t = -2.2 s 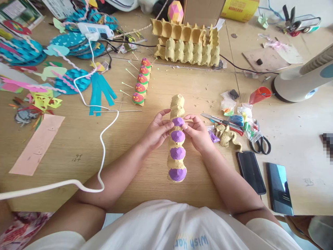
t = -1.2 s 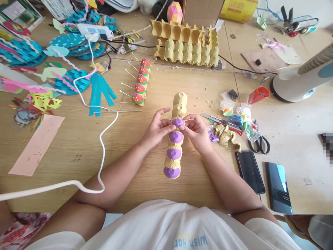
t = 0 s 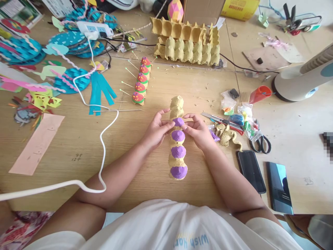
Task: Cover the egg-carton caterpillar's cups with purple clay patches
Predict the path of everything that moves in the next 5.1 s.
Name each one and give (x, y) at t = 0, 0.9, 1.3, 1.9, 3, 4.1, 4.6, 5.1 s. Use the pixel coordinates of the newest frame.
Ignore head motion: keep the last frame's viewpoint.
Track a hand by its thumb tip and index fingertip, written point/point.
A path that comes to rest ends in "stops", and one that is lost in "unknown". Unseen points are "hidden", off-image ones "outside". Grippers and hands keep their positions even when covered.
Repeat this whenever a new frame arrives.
left hand: (176, 122)/(169, 111) (175, 121)/(170, 109) (175, 122)/(172, 111) (178, 126)/(171, 112) (176, 126)/(173, 111) (176, 125)/(174, 112) stops
right hand: (180, 127)/(184, 119) (187, 121)/(187, 117) (185, 124)/(187, 117) (184, 124)/(187, 119) (189, 122)/(190, 117) (185, 126)/(190, 122) stops

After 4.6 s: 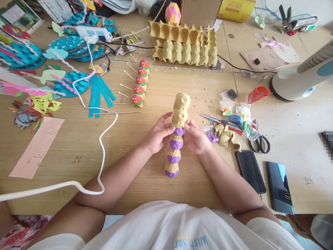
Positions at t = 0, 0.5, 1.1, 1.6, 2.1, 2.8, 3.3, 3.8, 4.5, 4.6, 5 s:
egg-carton strip with purple clay patches: (177, 135) (177, 136) (176, 136) (176, 137) (176, 137) (176, 140) (175, 140) (176, 140) (173, 142) (174, 142) (177, 141)

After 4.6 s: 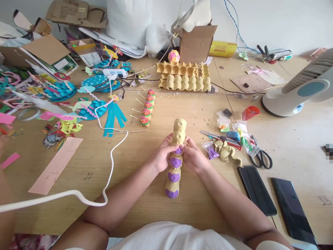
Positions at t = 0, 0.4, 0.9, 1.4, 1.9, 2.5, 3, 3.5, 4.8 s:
small plastic bag of purple clay: (212, 151) (212, 151) (212, 151) (212, 151) (212, 151) (212, 151) (212, 151) (207, 146) (186, 153)
left hand: (179, 145)/(176, 134) (178, 142)/(175, 133) (177, 142)/(174, 133) (176, 139)/(174, 133) (175, 139)/(174, 134) (174, 138)/(171, 133) (173, 139)/(176, 140) (175, 141)/(178, 139) (180, 149)/(180, 147)
right hand: (180, 145)/(185, 141) (184, 141)/(188, 139) (179, 146)/(187, 139) (180, 145)/(186, 139) (178, 146)/(184, 140) (179, 143)/(182, 138) (186, 140)/(182, 138) (208, 151)/(211, 145) (189, 152)/(185, 151)

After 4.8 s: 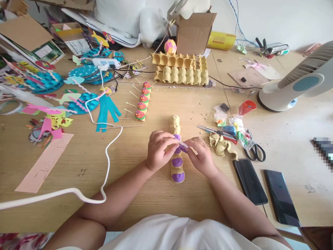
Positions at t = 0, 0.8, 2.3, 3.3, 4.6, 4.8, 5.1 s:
small plastic bag of purple clay: (183, 147) (184, 147) (186, 145) (189, 148) (192, 147) (191, 146) (194, 143)
pinch of purple clay: hidden hidden hidden hidden hidden (179, 146) (171, 137)
left hand: (177, 143)/(177, 141) (176, 143)/(177, 142) (179, 143)/(179, 143) (180, 146)/(183, 146) (176, 148)/(180, 138) (178, 150)/(181, 138) (166, 137)/(168, 132)
right hand: (186, 146)/(182, 145) (185, 147)/(181, 146) (190, 145)/(186, 143) (186, 152)/(184, 143) (188, 148)/(190, 145) (188, 148)/(188, 143) (190, 144)/(190, 140)

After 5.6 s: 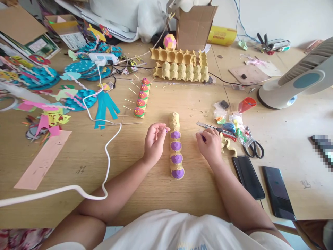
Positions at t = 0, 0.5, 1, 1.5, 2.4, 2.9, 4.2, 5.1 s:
small plastic bag of purple clay: (202, 138) (196, 140) (199, 139) (193, 142) hidden hidden hidden hidden
pinch of purple clay: (168, 131) (169, 131) (169, 131) (173, 134) (181, 135) (179, 133) hidden hidden
left hand: (165, 130)/(164, 127) (167, 130)/(166, 127) (168, 130)/(166, 127) (172, 136)/(171, 128) (166, 132)/(165, 125) (181, 144)/(179, 135) (171, 132)/(170, 128) (171, 130)/(169, 129)
right hand: (199, 133)/(201, 142) (197, 133)/(198, 140) (196, 137)/(198, 138) (185, 140)/(183, 135) (184, 129)/(186, 133) (180, 130)/(182, 139) (180, 129)/(183, 137) (183, 131)/(183, 130)

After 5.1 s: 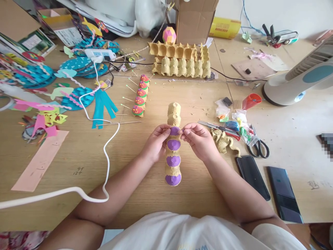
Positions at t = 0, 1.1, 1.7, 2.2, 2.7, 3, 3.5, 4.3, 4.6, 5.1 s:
wooden toothpick: hidden (189, 142) (187, 139) (183, 134) (180, 138) (182, 139) (188, 140) (188, 127) stops
right hand: (184, 131)/(184, 129) (184, 132)/(186, 137) (183, 133)/(185, 132) (181, 134)/(184, 133) (178, 138)/(178, 138) (176, 138)/(179, 137) (184, 129)/(188, 132) (178, 138)/(186, 125) stops

